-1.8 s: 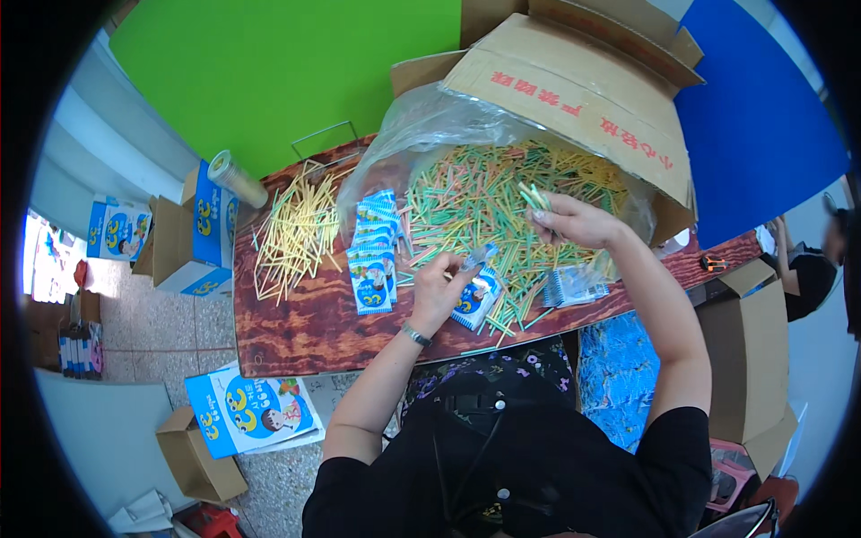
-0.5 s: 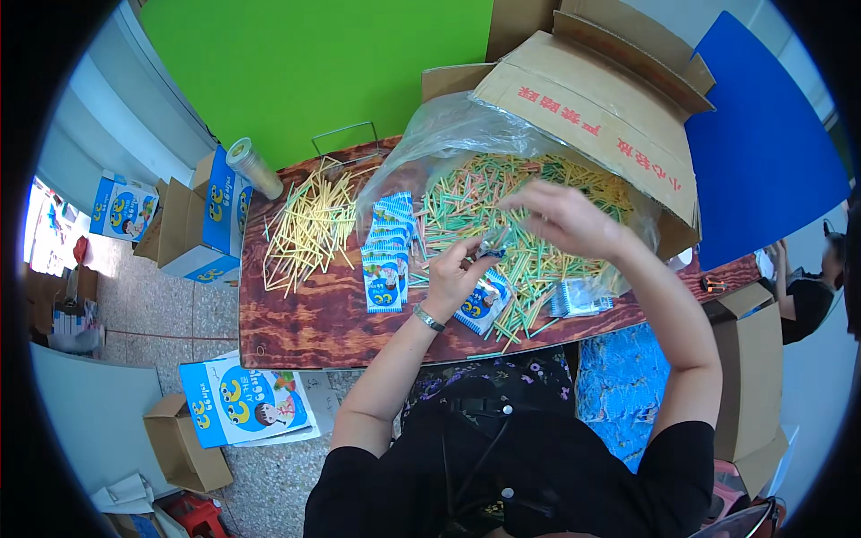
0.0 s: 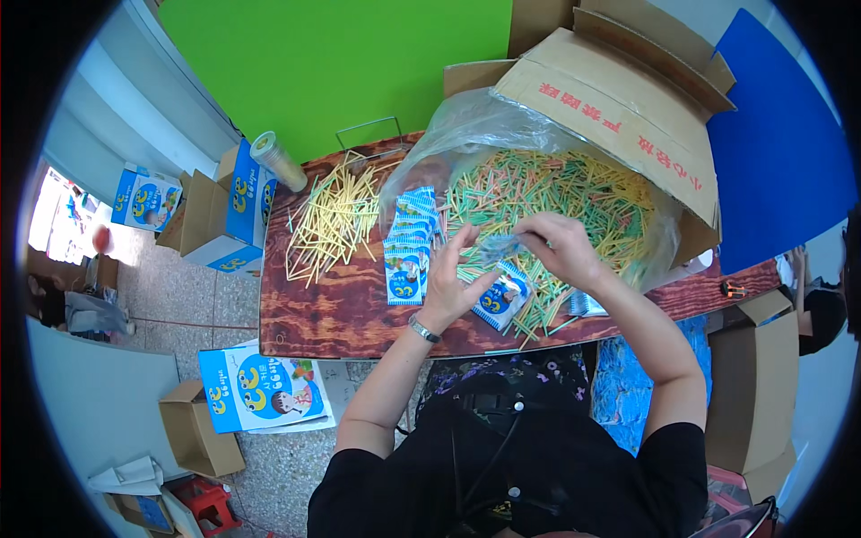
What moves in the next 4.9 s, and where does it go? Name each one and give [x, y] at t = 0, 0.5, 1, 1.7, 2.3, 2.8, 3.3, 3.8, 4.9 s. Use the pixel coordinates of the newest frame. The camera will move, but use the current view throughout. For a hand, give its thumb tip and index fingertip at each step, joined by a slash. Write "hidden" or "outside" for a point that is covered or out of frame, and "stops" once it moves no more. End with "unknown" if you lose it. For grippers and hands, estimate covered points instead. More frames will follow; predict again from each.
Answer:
small blue printed packet: [498, 249] [424, 283] [413, 280] stops
small blue printed packet: [500, 297] [500, 297] [504, 285] [510, 277] [512, 275] [507, 270] [508, 259] [508, 253] [517, 245]
bunch of colored candy straws: hidden hidden hidden hidden hidden [590, 201] [585, 209] [533, 236] hidden
left hand: [494, 271]/[469, 223] [432, 285]/[426, 275] [427, 276]/[404, 254] [507, 291]/[488, 292] [508, 288]/[489, 292] [506, 285]/[490, 289] [507, 278]/[491, 278] [511, 269]/[493, 264] [526, 256]/[515, 240]
right hand: [521, 242]/[516, 233] [512, 271]/[515, 255] [527, 272]/[525, 265] [557, 263]/[552, 247] [607, 248]/[601, 234] [600, 215]/[600, 215] [583, 216]/[587, 228] [562, 246]/[565, 237] [548, 227]/[544, 219]

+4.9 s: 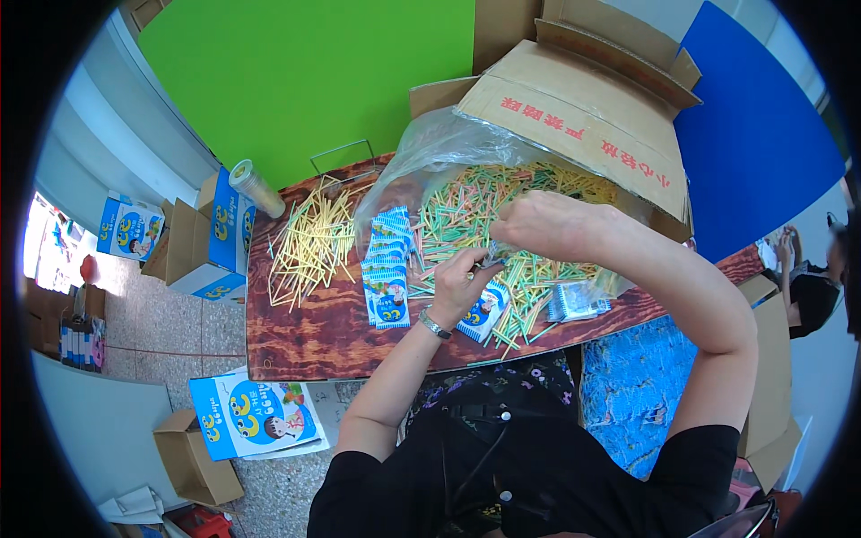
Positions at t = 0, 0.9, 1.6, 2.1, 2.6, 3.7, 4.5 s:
small blue printed packet: [490, 258] [467, 271] [390, 304] stops
small blue printed packet: [482, 311] [482, 311] [482, 311] [483, 293] [490, 287] [488, 272] [487, 261]
bunch of colored candy straws: hidden hidden hidden hidden hidden [574, 206] [504, 252]
left hand: [500, 268]/[489, 254] [465, 295]/[449, 268] [388, 306]/[374, 306] [476, 303]/[464, 282] [490, 296]/[472, 298] [487, 281]/[477, 277] [483, 275]/[473, 264]
right hand: [517, 238]/[513, 231] [488, 260]/[481, 246] [492, 290]/[496, 275] [507, 285]/[503, 276] [535, 272]/[532, 258] [575, 211]/[574, 200] [531, 249]/[527, 244]

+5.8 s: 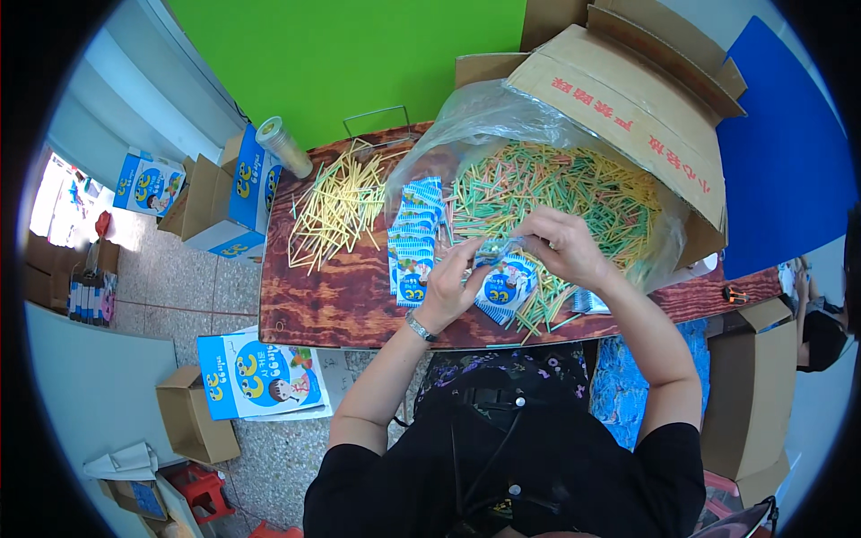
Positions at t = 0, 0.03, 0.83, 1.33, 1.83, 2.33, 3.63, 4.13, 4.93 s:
small blue printed packet: [494, 252] [492, 252] [417, 283] stops
small blue printed packet: [506, 285] [506, 285] [506, 285] [513, 273] [528, 270] [530, 273] [518, 248] [509, 243] [518, 250]
bunch of colored candy straws: hidden hidden hidden hidden hidden hidden [575, 225] [545, 240] [540, 242]
left hand: [490, 271]/[482, 240] [486, 272]/[478, 240] [420, 278]/[399, 277] [475, 281]/[459, 254] [512, 289]/[503, 289] [519, 290]/[494, 293] [512, 262]/[496, 261] [509, 254]/[494, 249] [510, 261]/[502, 253]
right hand: [521, 248]/[511, 239] [520, 248]/[510, 239] [520, 277]/[527, 256] [535, 260]/[534, 254] [525, 276]/[530, 263] [602, 243]/[596, 238] [569, 234]/[565, 242] [557, 257]/[558, 258] [559, 249]/[564, 239]

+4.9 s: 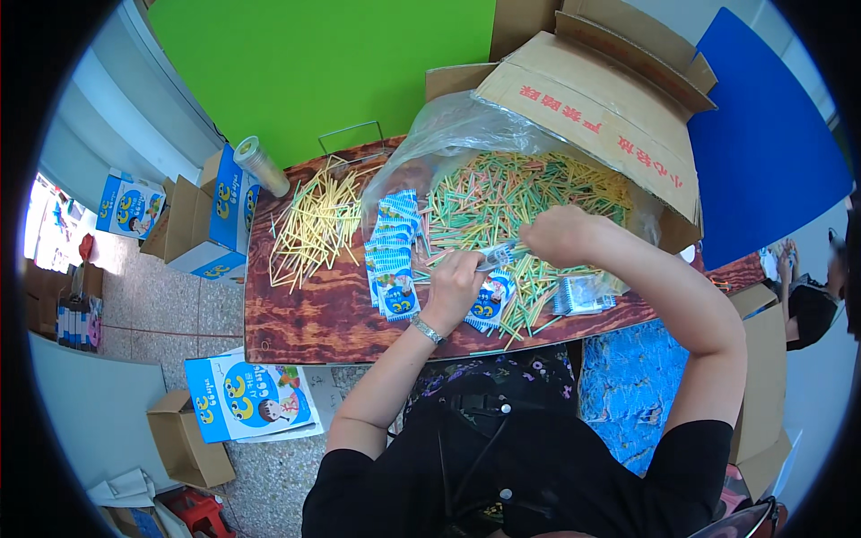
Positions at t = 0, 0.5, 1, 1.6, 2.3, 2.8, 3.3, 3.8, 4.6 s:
small blue printed packet: [494, 257] [503, 252] [498, 243] [399, 316] [400, 300] stops
small blue printed packet: [490, 297] [490, 297] [490, 297] [490, 297] [502, 293] [511, 277] [507, 275] [504, 266] [500, 253]
left hand: [487, 269]/[479, 261] [503, 260]/[498, 247] [491, 265]/[485, 240] [404, 322]/[396, 307] [451, 301]/[434, 273] [498, 294]/[487, 295] [498, 291]/[480, 295] [494, 284]/[480, 288] [494, 271]/[480, 266]
right hand: [535, 253]/[539, 244] [541, 231]/[533, 220] [521, 245]/[516, 231] [483, 273]/[482, 259] [516, 266]/[509, 259] [514, 285]/[516, 274] [584, 238]/[582, 235] [593, 229]/[587, 223] [556, 230]/[557, 243]

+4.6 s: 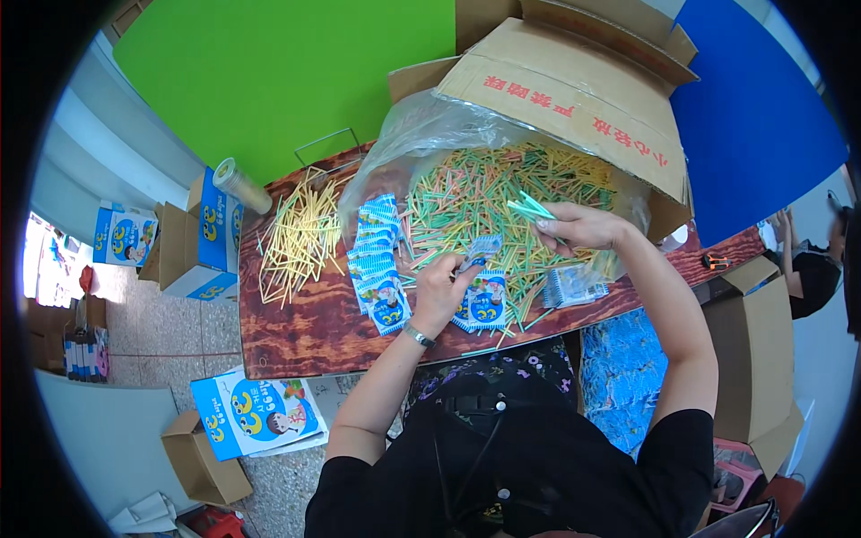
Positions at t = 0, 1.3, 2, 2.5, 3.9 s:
small blue printed packet: [479, 253] [468, 254] [481, 241] [478, 238] [391, 293]
bunch of colored candy straws: [531, 208] [498, 243] hidden hidden hidden
left hand: [478, 269]/[464, 266] [461, 265]/[453, 262] [486, 261]/[476, 243] [475, 261]/[470, 243] [388, 296]/[355, 280]
right hand: [537, 222]/[541, 235] [526, 254]/[528, 244] [528, 225]/[514, 212] [520, 225]/[504, 200] [500, 274]/[499, 264]

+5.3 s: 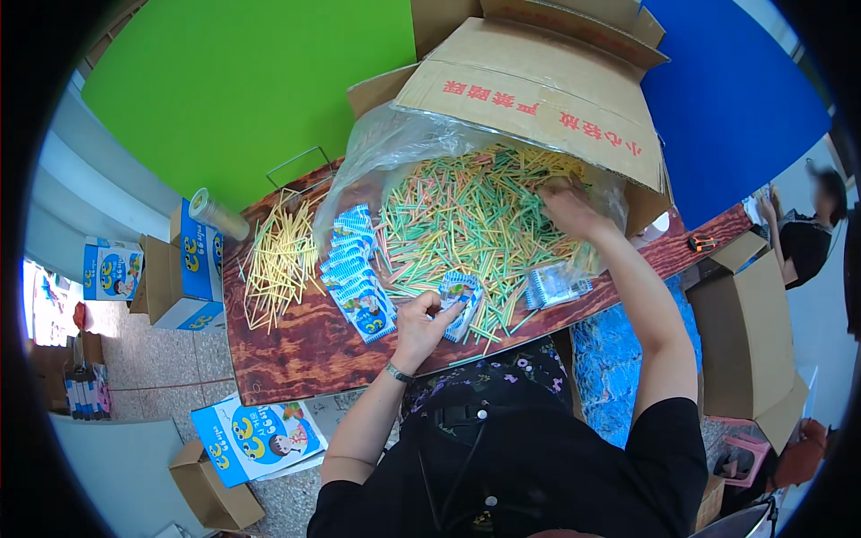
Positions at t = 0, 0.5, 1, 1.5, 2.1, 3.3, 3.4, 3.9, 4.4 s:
small blue printed packet: [460, 293] [462, 288] [445, 272] [443, 265] [457, 265] [463, 245] [458, 257] [424, 291] [372, 322]
bunch of colored candy straws: [541, 199] [532, 200] [512, 210] [463, 246] hidden hidden hidden hidden hidden
left hand: [457, 306]/[446, 310] [462, 303]/[442, 311] [451, 291]/[438, 293] [449, 280]/[430, 278] [443, 279]/[443, 264] [461, 271]/[449, 250] [459, 276]/[448, 251] [424, 311]/[393, 276] [372, 329]/[361, 329]
right hand: [549, 211]/[543, 194] [538, 209]/[541, 201] [515, 221]/[511, 228] [485, 253]/[491, 239] [485, 250]/[489, 247] [487, 240]/[467, 224] [480, 254]/[470, 242] [445, 280]/[437, 273] [470, 288]/[475, 273]

